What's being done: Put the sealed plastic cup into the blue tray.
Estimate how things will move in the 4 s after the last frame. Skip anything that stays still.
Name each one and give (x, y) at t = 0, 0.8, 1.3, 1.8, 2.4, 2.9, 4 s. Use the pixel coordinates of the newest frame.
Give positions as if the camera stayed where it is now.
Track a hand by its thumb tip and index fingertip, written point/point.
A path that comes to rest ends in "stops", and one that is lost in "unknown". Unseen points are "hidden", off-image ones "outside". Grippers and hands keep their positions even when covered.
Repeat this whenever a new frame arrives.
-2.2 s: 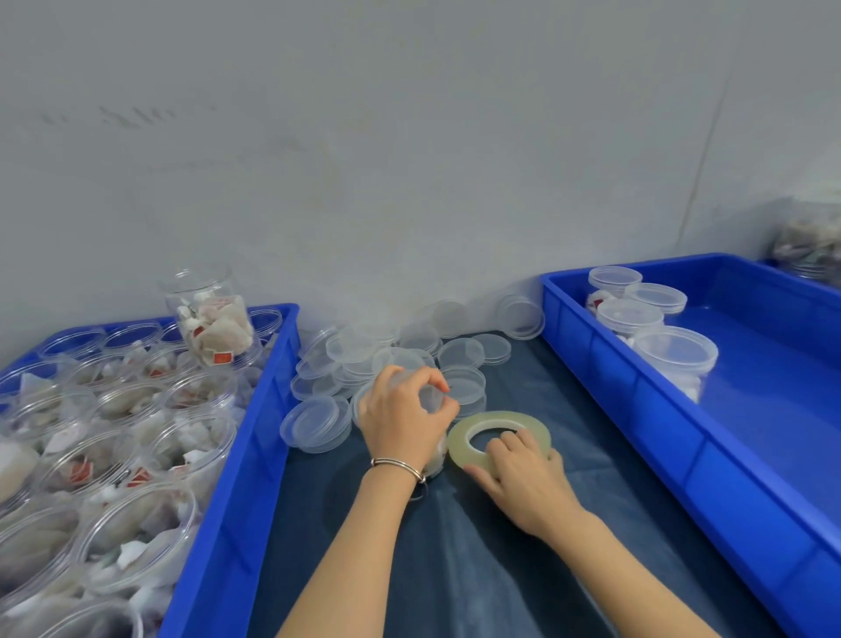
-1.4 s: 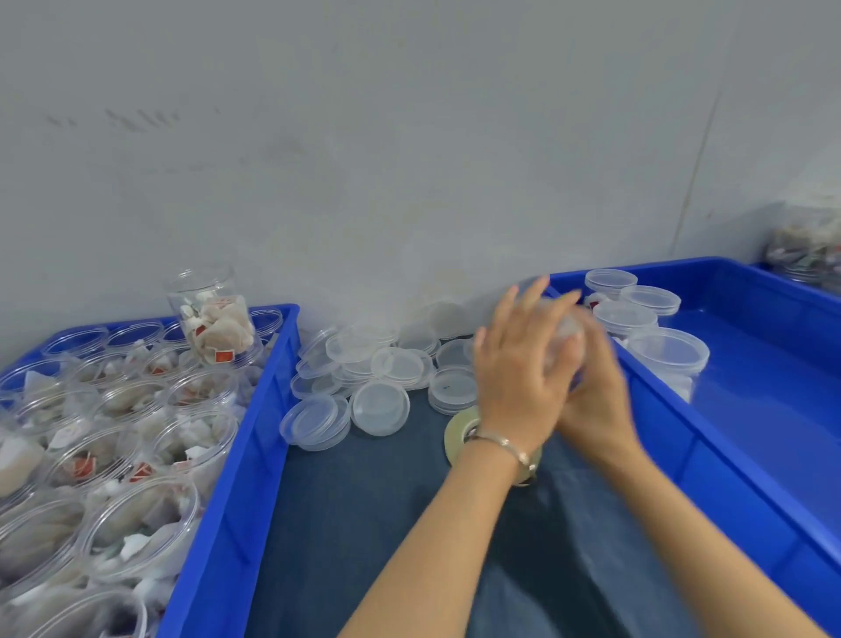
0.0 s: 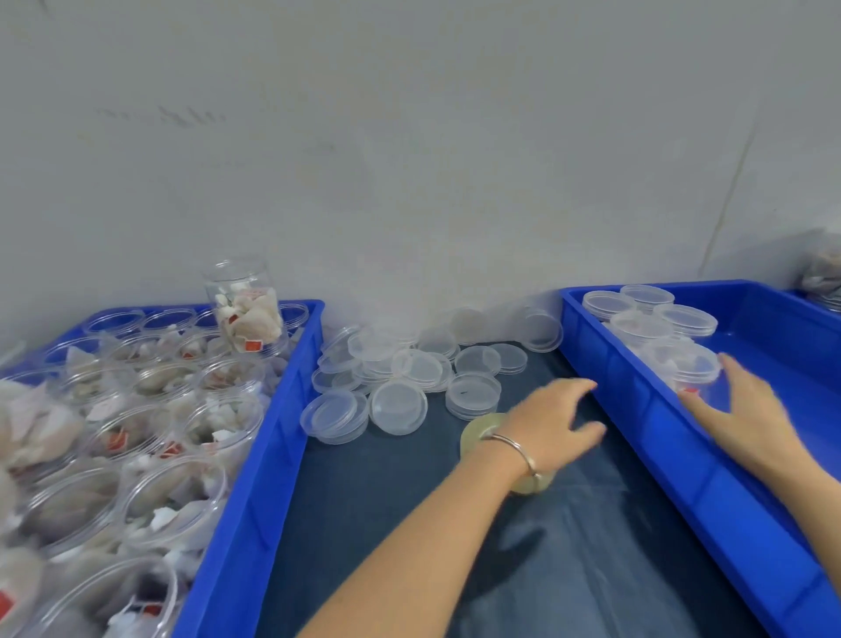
clear plastic cup of tea bags: hidden outside outside outside (381, 417) (468, 485) (466, 488)
translucent round plastic lid: (398, 406) (398, 406) (398, 406) (398, 406) (398, 406) (398, 406) (400, 424)
left hand: (586, 417)/(579, 379) (232, 410)/(230, 382) (184, 376)/(200, 349) outside (422, 424)/(412, 428) (383, 434)/(370, 389) (423, 439)/(414, 403)
right hand: (685, 390)/(704, 351) (236, 431)/(236, 416) (194, 442)/(177, 431) (35, 594)/(15, 480) (357, 463)/(389, 393) (436, 534)/(475, 444) (439, 536)/(473, 445)

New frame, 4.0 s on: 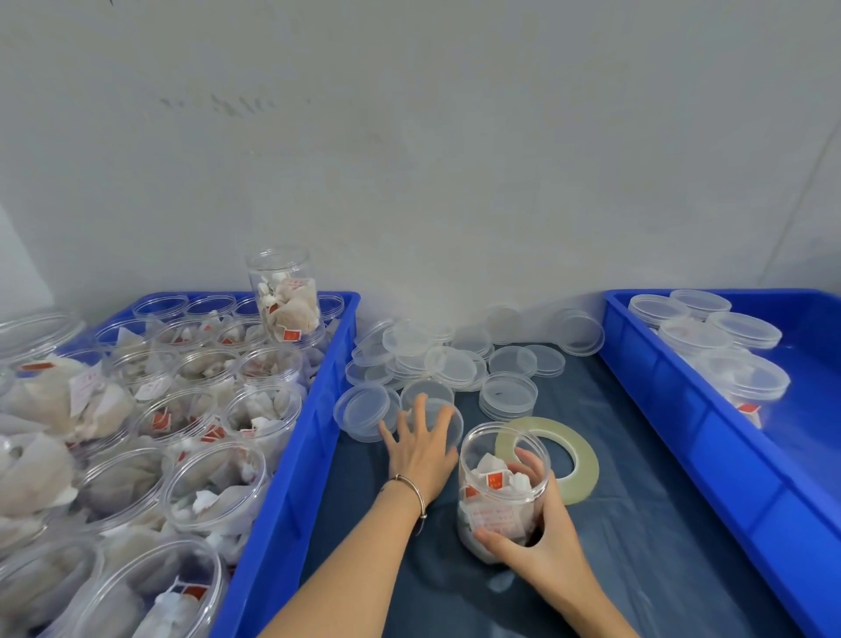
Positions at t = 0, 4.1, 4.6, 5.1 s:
clear plastic cup of tea bags: (501, 493) (518, 504) (522, 512) (517, 480)
translucent round plastic lid: (432, 422) (521, 461) (527, 466) (521, 442)
right hand: (473, 541)/(510, 449) (469, 475)/(494, 408) (480, 484)/(469, 419) (562, 461)/(547, 416)

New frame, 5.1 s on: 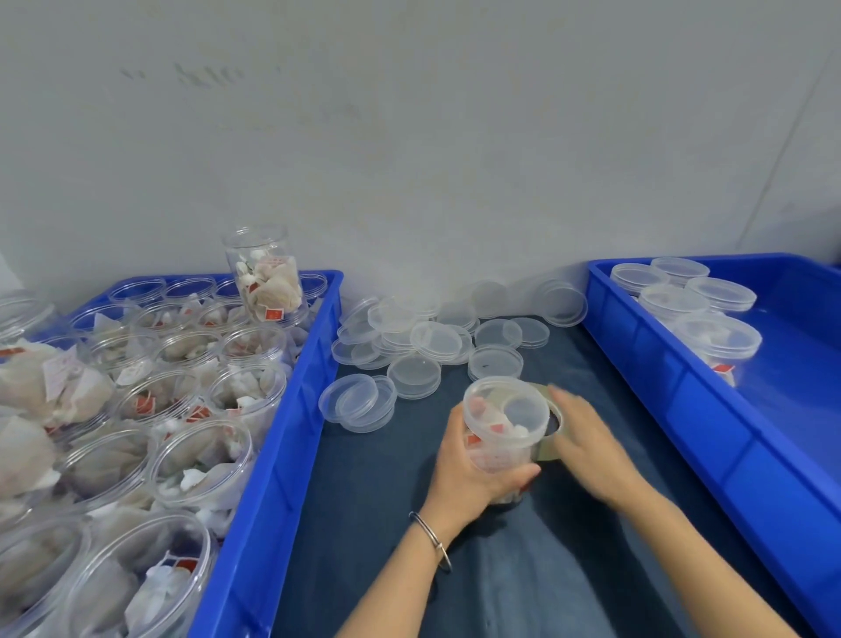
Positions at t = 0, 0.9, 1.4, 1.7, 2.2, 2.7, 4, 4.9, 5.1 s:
yellowish tape roll: (545, 421) (559, 476) (562, 470) (562, 470) (574, 469) (649, 445) (612, 414) (609, 420) (580, 428)
clear plastic cup of tea bags: (501, 445) (493, 423) (493, 423) (493, 423) (493, 423) (493, 423) (491, 431) (493, 425) (498, 426)
translucent round plastic lid: (505, 409) (496, 392) stops
left hand: (538, 475)/(491, 407) (554, 438)/(541, 380) (525, 458)/(532, 441) (521, 448)/(518, 462) (549, 461)/(536, 469) (497, 423)/(485, 437) (467, 429)/(459, 439) (513, 441)/(484, 394) (527, 442)/(479, 407)
right hand: (545, 426)/(530, 384) (543, 507)/(545, 502) (543, 501)/(549, 508) (545, 502)/(557, 510) (542, 507)/(554, 459) (572, 456)/(571, 382) (546, 439)/(515, 383) (544, 442)/(514, 377) (545, 448)/(551, 368)

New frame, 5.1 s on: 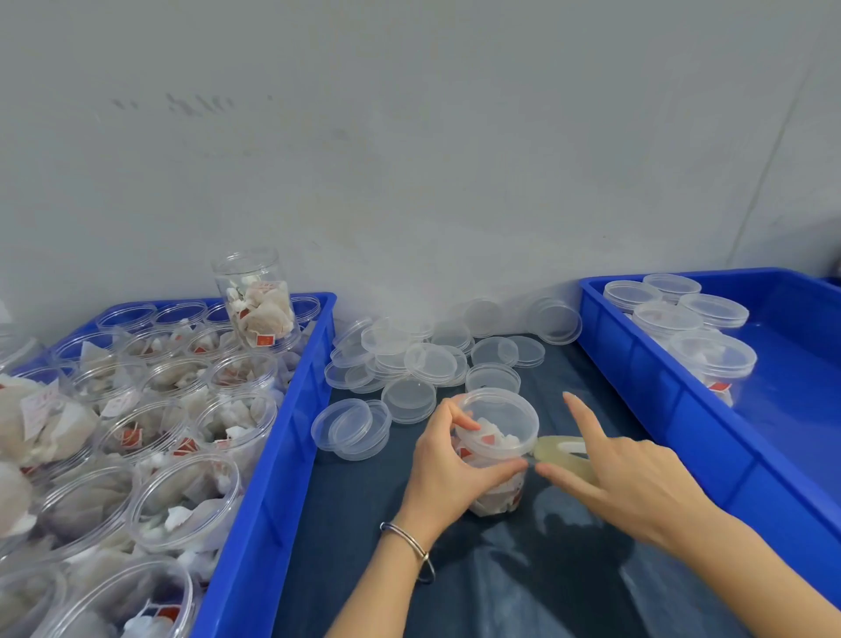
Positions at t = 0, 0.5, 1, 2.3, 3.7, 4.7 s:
yellowish tape roll: (578, 456) (635, 426) (563, 381) (599, 417) (550, 386) (572, 407)
clear plastic cup of tea bags: (494, 455) (489, 459) (485, 467) (458, 473) (463, 457) (472, 456)
translucent round plastic lid: (495, 420) (489, 422) (485, 429) (455, 433) (459, 413) (467, 406)
left hand: (525, 471)/(475, 434) (500, 473)/(452, 433) (483, 484)/(449, 432) (481, 486)/(447, 408) (515, 427)/(485, 387) (505, 417)/(500, 397)
right hand: (543, 478)/(546, 392) (631, 442)/(669, 457) (536, 399)/(563, 406) (590, 453)/(620, 455) (526, 421)/(544, 413) (526, 429)/(562, 454)

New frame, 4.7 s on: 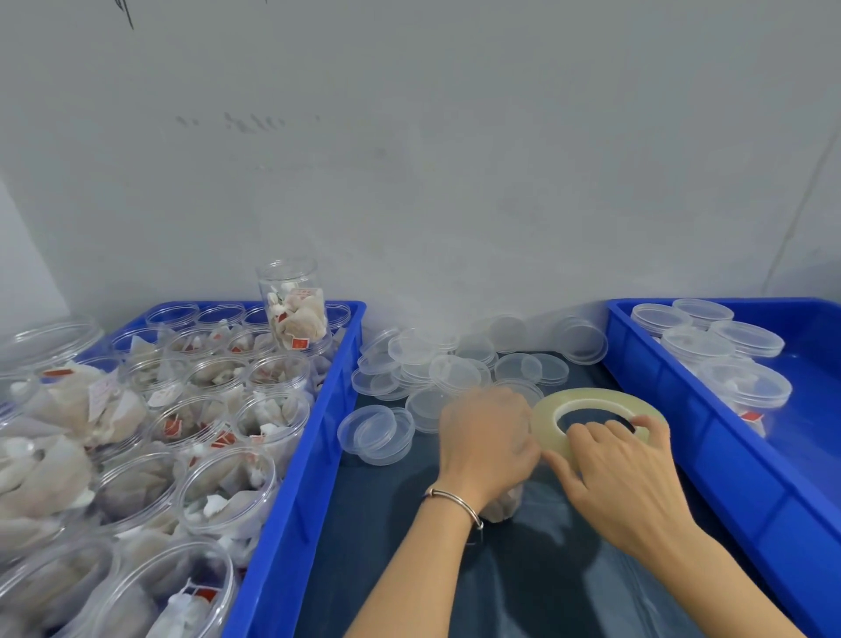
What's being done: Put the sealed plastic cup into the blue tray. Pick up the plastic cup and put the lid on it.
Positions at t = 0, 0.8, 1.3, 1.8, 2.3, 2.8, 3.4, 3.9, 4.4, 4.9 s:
yellowish tape roll: (598, 426) (566, 462) (579, 468) stops
clear plastic cup of tea bags: (497, 467) (483, 443) (665, 410) hidden hidden hidden hidden hidden (773, 433) (773, 433)
clear plastic cup of tea bags: (269, 425) (269, 425) (269, 425) (269, 425) (269, 425) (269, 425) (269, 425) (268, 420) (460, 434) (519, 496)
translucent round plastic lid: (493, 418) (469, 392) (657, 379) hidden hidden hidden hidden hidden hidden (785, 416)
left hand: (530, 431)/(526, 412) (501, 391)/(495, 389) (703, 405)/(705, 362) unknown
right hand: (551, 444)/(587, 472) (526, 482)/(544, 476) (627, 409)/(666, 349) unknown

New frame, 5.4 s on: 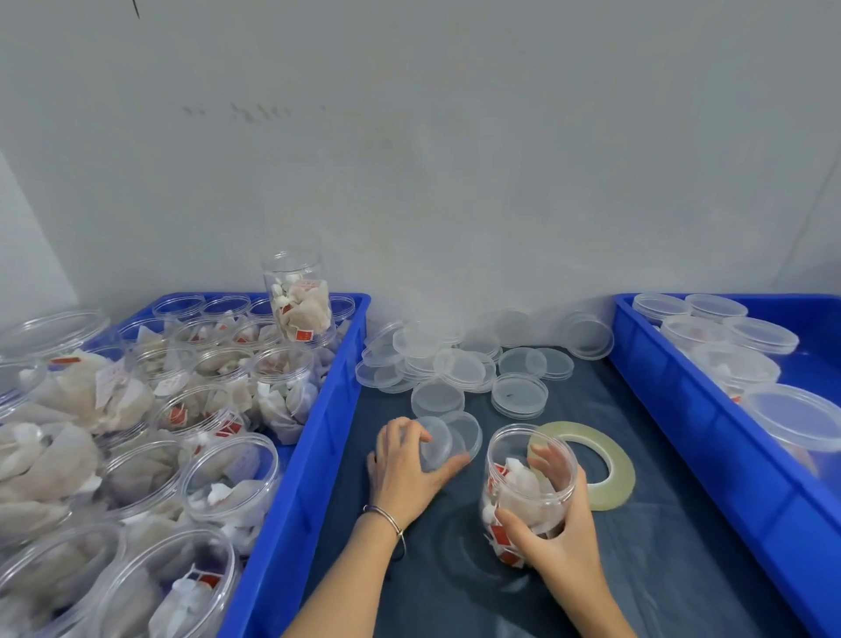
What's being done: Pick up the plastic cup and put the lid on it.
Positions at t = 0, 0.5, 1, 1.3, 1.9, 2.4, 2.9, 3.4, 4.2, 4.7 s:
yellowish tape roll: (585, 464) (585, 464) (585, 464) (585, 464) (585, 464) (585, 464) (585, 464) (585, 464) (585, 464) (621, 475)
clear plastic cup of tea bags: (524, 496) (529, 498) (531, 499) (520, 500) (527, 497) (530, 494) (525, 508) (512, 520) (536, 504) (515, 482)
translucent round plastic lid: (428, 442) (502, 429) (538, 459) (522, 458) (533, 461) (538, 449) (530, 464) (513, 476) (540, 467) (518, 443)
left hand: (463, 455)/(428, 444) (540, 473)/(524, 412) (573, 512)/(570, 440) (549, 509)/(554, 438) (557, 541)/(520, 443) (545, 475)/(540, 477) (558, 528)/(547, 475) (499, 549)/(535, 498) (563, 540)/(531, 455) (518, 447)/(470, 389)
right hand: (491, 519)/(537, 444) (492, 521)/(536, 441) (491, 520)/(536, 445) (485, 517)/(522, 443) (575, 472)/(567, 395) (493, 477)/(503, 479) (496, 484)/(476, 445) (509, 517)/(462, 494) (563, 398)/(550, 373) (609, 462)/(632, 505)

